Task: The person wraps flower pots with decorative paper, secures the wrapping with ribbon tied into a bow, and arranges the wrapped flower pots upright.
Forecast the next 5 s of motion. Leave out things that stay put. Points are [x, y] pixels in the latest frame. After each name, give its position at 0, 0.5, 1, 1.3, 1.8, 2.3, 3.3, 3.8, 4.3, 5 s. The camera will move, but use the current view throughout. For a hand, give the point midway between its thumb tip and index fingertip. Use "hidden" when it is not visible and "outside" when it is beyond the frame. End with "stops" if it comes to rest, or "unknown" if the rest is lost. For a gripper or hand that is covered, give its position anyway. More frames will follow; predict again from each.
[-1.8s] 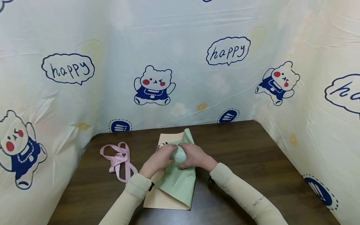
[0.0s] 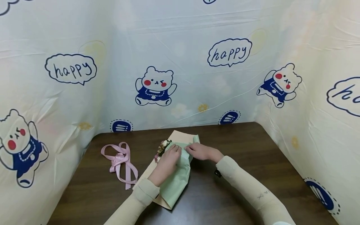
green and peach wrapping paper: [179, 170] [179, 164] [182, 160] [185, 159] [183, 161] [179, 162] stops
small pot of flowers: [163, 148] [173, 141] [182, 138] [186, 137] stops
left hand: [172, 154] [174, 152] [180, 150] [181, 150] [176, 151] [167, 152] [145, 168] [145, 168] [145, 166] [149, 164]
right hand: [183, 152] [184, 156] [188, 156] [191, 155] [187, 156] [181, 157] stops

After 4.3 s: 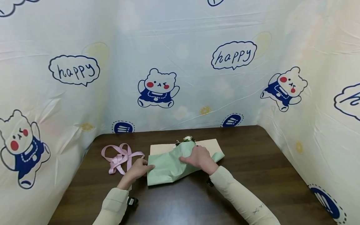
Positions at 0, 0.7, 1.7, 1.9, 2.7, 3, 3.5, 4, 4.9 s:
green and peach wrapping paper: [178, 163] [179, 163] [178, 162] [179, 162] [180, 162] [180, 162] [179, 161] [182, 162] [187, 164]
left hand: [146, 169] [150, 166] [152, 166] [154, 165] [167, 162] [163, 160] [160, 164] [167, 158] [169, 149]

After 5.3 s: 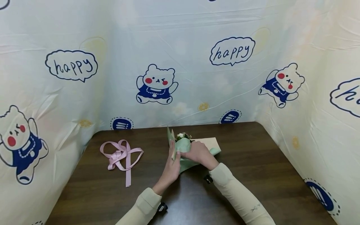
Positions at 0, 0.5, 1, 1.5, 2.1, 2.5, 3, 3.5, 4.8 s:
green and peach wrapping paper: [184, 150] [185, 149] [186, 151] [186, 152] [187, 151] [188, 152] [191, 153] [192, 151] [194, 151]
left hand: [170, 145] [174, 146] [178, 147] [177, 148] [180, 152] [183, 154] [185, 156] [186, 154] [189, 156]
right hand: [180, 154] [184, 155] [185, 157] [185, 163] [186, 163] [187, 163] [189, 158] [198, 150] [206, 148]

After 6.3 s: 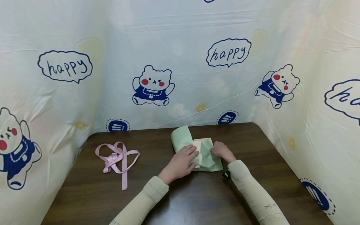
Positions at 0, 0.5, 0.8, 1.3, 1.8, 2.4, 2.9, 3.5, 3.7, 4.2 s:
green and peach wrapping paper: [199, 153] [200, 153] [200, 152] [200, 153] [200, 153] [201, 152] [201, 152] [199, 151] [199, 150] [191, 145]
right hand: [207, 152] [208, 152] [207, 154] [206, 152] [208, 152] [211, 151] [209, 153] [204, 145] [204, 143] [195, 144]

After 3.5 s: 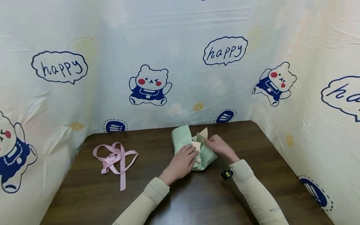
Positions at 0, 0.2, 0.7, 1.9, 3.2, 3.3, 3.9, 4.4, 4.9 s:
green and peach wrapping paper: [197, 150] [197, 150] [189, 145] [187, 147] [187, 147] [186, 146] [184, 147] stops
left hand: [192, 156] [192, 156] [191, 156] [186, 156] [185, 158] [185, 158] [184, 159] [178, 158] [176, 158]
right hand: [202, 144] [202, 143] [193, 143] [188, 146] [188, 154] [187, 154] [185, 158] [183, 157] [178, 154]

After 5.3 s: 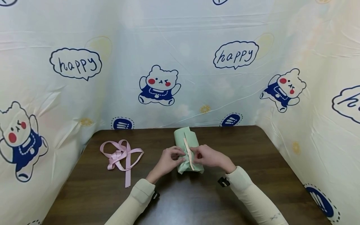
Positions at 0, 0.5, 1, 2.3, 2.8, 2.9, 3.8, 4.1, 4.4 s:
left hand: [181, 158] [180, 159] [178, 159] [175, 159] [168, 156] [160, 156] [128, 182] [138, 176] [157, 163]
right hand: [185, 155] [183, 154] [179, 154] stops

